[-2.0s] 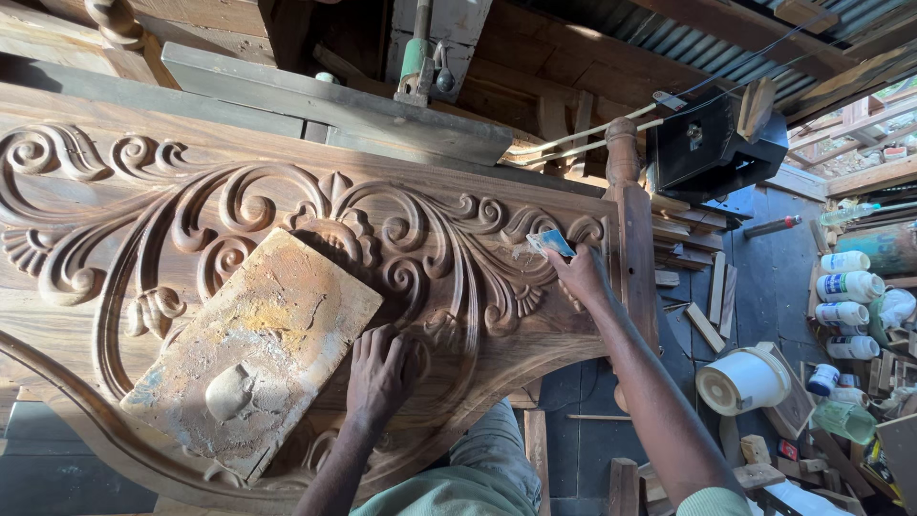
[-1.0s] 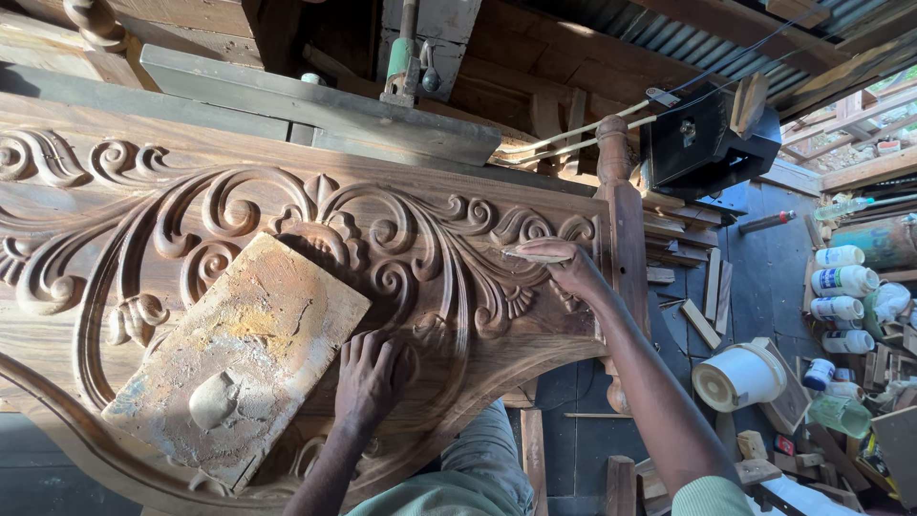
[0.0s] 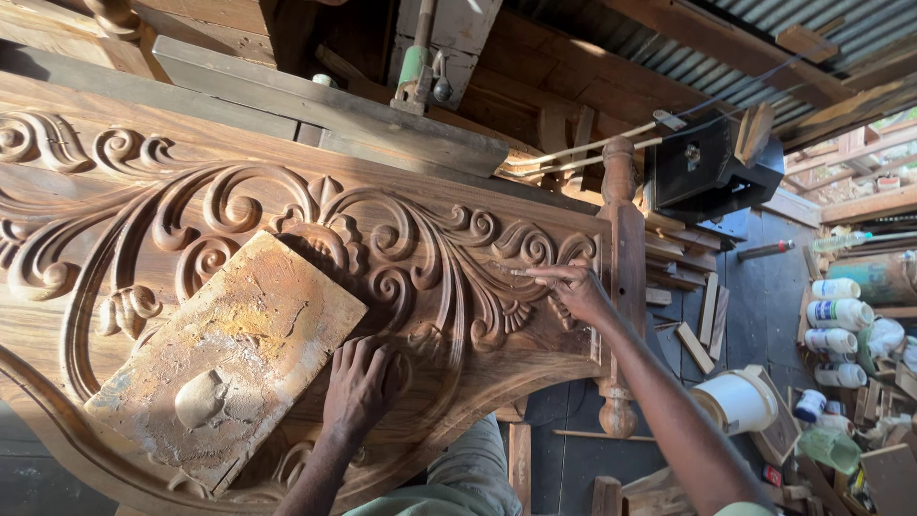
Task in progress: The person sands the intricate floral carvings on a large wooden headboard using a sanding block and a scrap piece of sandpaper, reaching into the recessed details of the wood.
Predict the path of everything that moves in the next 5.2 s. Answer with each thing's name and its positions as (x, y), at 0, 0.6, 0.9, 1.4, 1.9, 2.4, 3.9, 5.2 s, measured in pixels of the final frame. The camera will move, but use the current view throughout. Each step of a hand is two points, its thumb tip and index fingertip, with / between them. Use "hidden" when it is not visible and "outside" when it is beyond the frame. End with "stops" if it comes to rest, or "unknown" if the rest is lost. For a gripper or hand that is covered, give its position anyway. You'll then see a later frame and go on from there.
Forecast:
blue putty scraper: (533, 272) (549, 262) (541, 278) (521, 281) (474, 340) (474, 409) (657, 349) (665, 346)
left hand: (396, 365)/(389, 344) (402, 371)/(394, 348) (402, 369)/(395, 348) (400, 370)/(394, 349) (395, 357)/(386, 333) (466, 424)/(466, 410) (507, 407)/(500, 374) (499, 403)/(490, 370)
right hand: (549, 280)/(539, 272) (546, 273)/(553, 276) (538, 282)/(535, 271) (527, 291)/(519, 275) (476, 355)/(476, 356) (504, 420)/(542, 359) (651, 363)/(654, 343) (673, 367)/(664, 348)

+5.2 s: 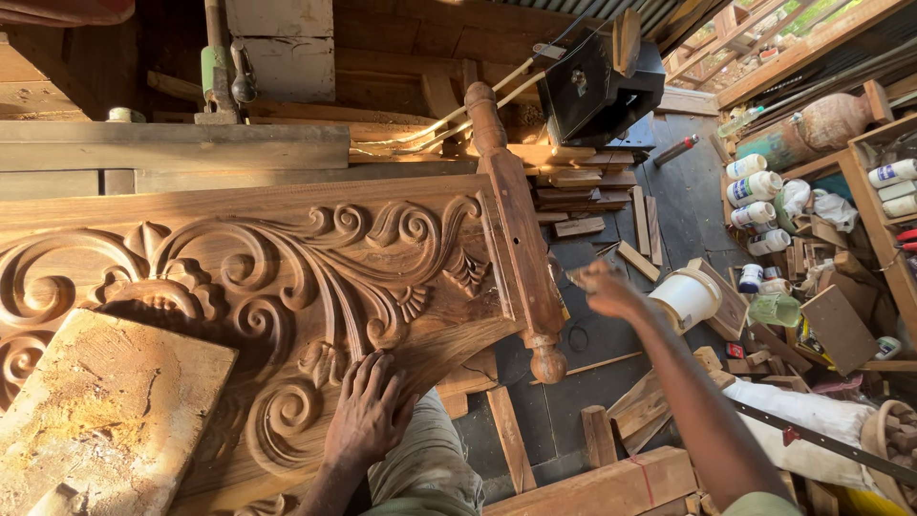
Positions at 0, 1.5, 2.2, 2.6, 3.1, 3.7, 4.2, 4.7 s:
blue putty scraper: (580, 280) (565, 391) (466, 451) outside outside (321, 508) (297, 399) (304, 385)
left hand: (413, 398)/(399, 366) (415, 381)/(403, 357) (449, 465)/(443, 434) (345, 513)/(361, 502) (321, 514)/(344, 498) (319, 484)/(340, 476) (290, 400)/(282, 379) (303, 397)/(289, 382)
right hand: (592, 298)/(580, 282) (610, 372)/(590, 368) (479, 455)/(476, 410) (455, 458)/(423, 453) (418, 496)/(369, 496) (418, 479)/(387, 486) (411, 315)/(406, 281) (388, 275)/(396, 242)

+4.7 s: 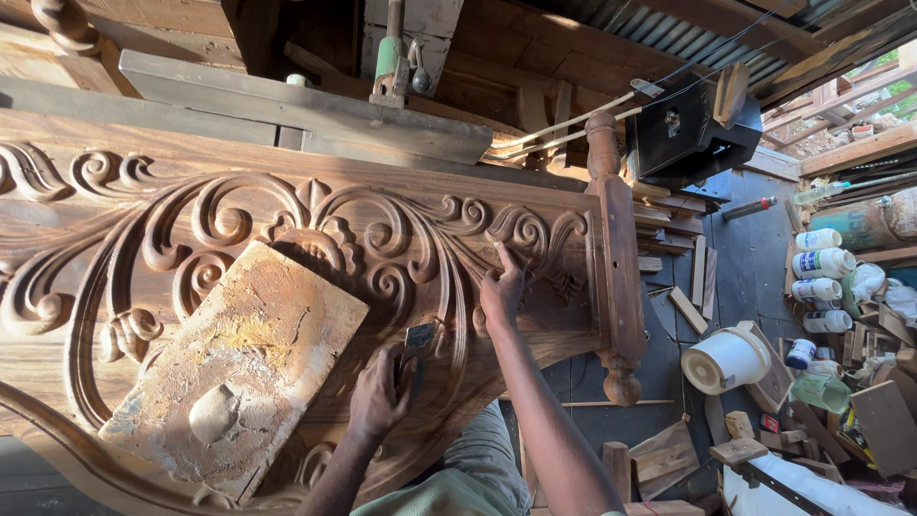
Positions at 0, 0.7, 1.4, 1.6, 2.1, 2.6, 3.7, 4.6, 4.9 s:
blue putty scraper: (415, 353) (416, 354) (417, 357) (418, 355) (418, 356) (419, 355) (418, 360) (420, 371) (404, 364)
stained wooden board with putty lump: (235, 373) (235, 373) (235, 373) (235, 373) (235, 373) (235, 373) (235, 373) (247, 382) (266, 392)
left hand: (413, 364)/(403, 347) (414, 367)/(404, 350) (415, 368)/(405, 351) (416, 368)/(405, 351) (416, 367)/(405, 350) (416, 368)/(404, 350) (416, 371)/(405, 353) (401, 394)/(390, 369) (399, 395)/(388, 369)
right hand: (489, 270)/(501, 242) (478, 271)/(491, 243) (510, 271)/(511, 246) (503, 272)/(506, 245) (492, 278)/(504, 242) (503, 277)/(528, 241) (514, 280)/(510, 233) (316, 428)/(262, 418) (326, 404)/(313, 404)

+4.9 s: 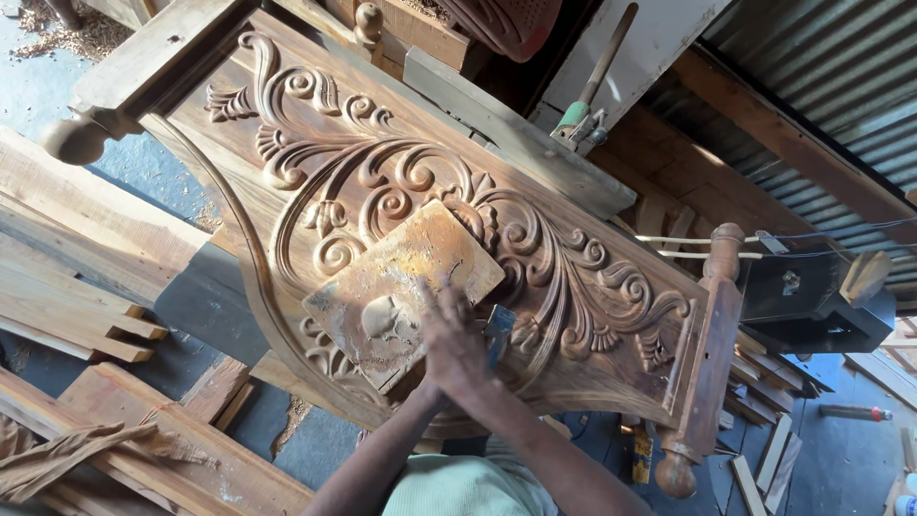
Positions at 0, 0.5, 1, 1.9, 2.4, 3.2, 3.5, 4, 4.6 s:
blue putty scraper: (497, 335) (474, 358) (428, 338) (403, 342) (585, 351) (600, 295) (596, 295) (601, 292) (585, 284)
left hand: (482, 357)/(481, 334) (453, 358)/(453, 364) (414, 394)/(373, 354) (410, 371)/(360, 334) (353, 359)/(320, 339) (314, 212)/(301, 191) (316, 214)/(302, 190) (314, 225)/(294, 193) (316, 218)/(302, 189)
right hand: (439, 326)/(429, 322) (474, 397)/(485, 372) (432, 349)/(429, 332) (411, 349)/(391, 334) (592, 357)/(588, 350) (598, 309)/(600, 286) (591, 308)/(595, 281) (600, 299)/(599, 285) (593, 300)/(583, 274)

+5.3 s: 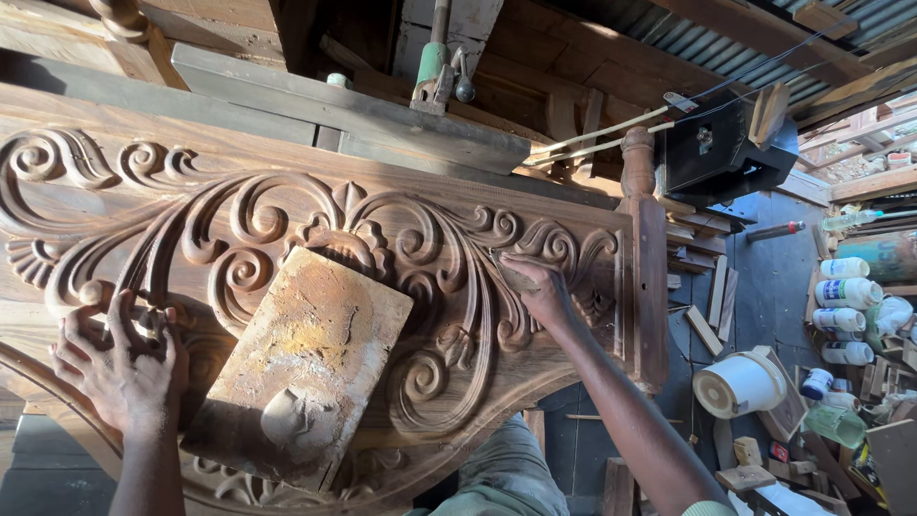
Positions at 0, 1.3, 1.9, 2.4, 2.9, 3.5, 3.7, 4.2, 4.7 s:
blue putty scraper: (516, 274) (531, 262) (505, 261) (536, 256) (516, 255) (517, 244) (512, 245) (503, 245) (506, 258)
right hand: (521, 281)/(499, 261) (529, 266)/(534, 259) (505, 269)/(495, 259) (532, 262)/(537, 260) (513, 266)/(521, 266) (509, 258)/(514, 253) (503, 255)/(508, 249) (496, 258)/(499, 254) (505, 267)/(502, 252)

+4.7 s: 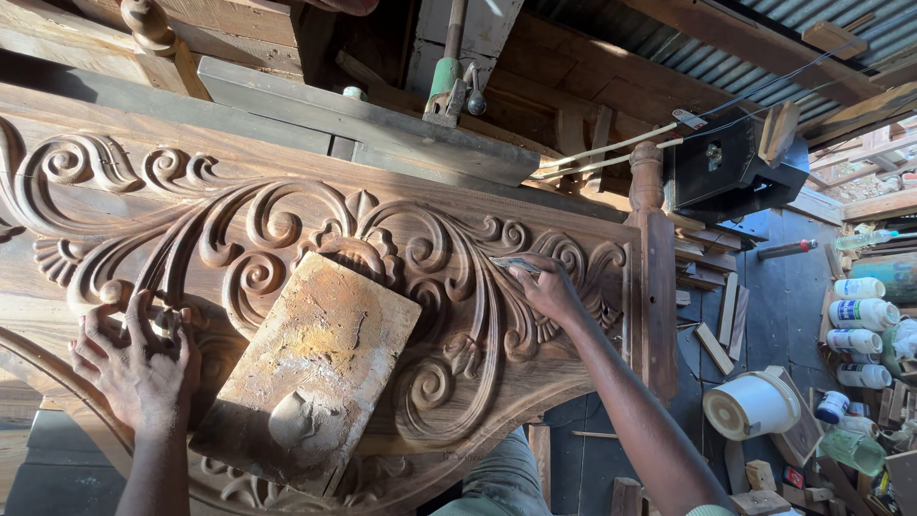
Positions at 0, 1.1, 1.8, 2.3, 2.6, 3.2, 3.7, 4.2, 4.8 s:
blue putty scraper: (517, 265) (516, 255) (485, 395) (460, 379) (429, 364) (183, 369) (92, 409) (81, 411) (75, 413)
left hand: (183, 326)/(142, 304) (183, 331)/(143, 310) (477, 398)/(480, 392) (446, 380)/(448, 378) (409, 368)/(412, 373) (173, 385)/(172, 400) (84, 432)/(76, 419) (74, 434)/(80, 414) (69, 439)/(81, 422)
right hand: (516, 273)/(514, 259) (510, 264)/(524, 274) (497, 417)/(492, 369) (513, 440)/(501, 417) (529, 415)/(516, 410) (509, 272)/(497, 261) (507, 271)/(486, 265) (515, 280)/(517, 236) (529, 283)/(515, 245)

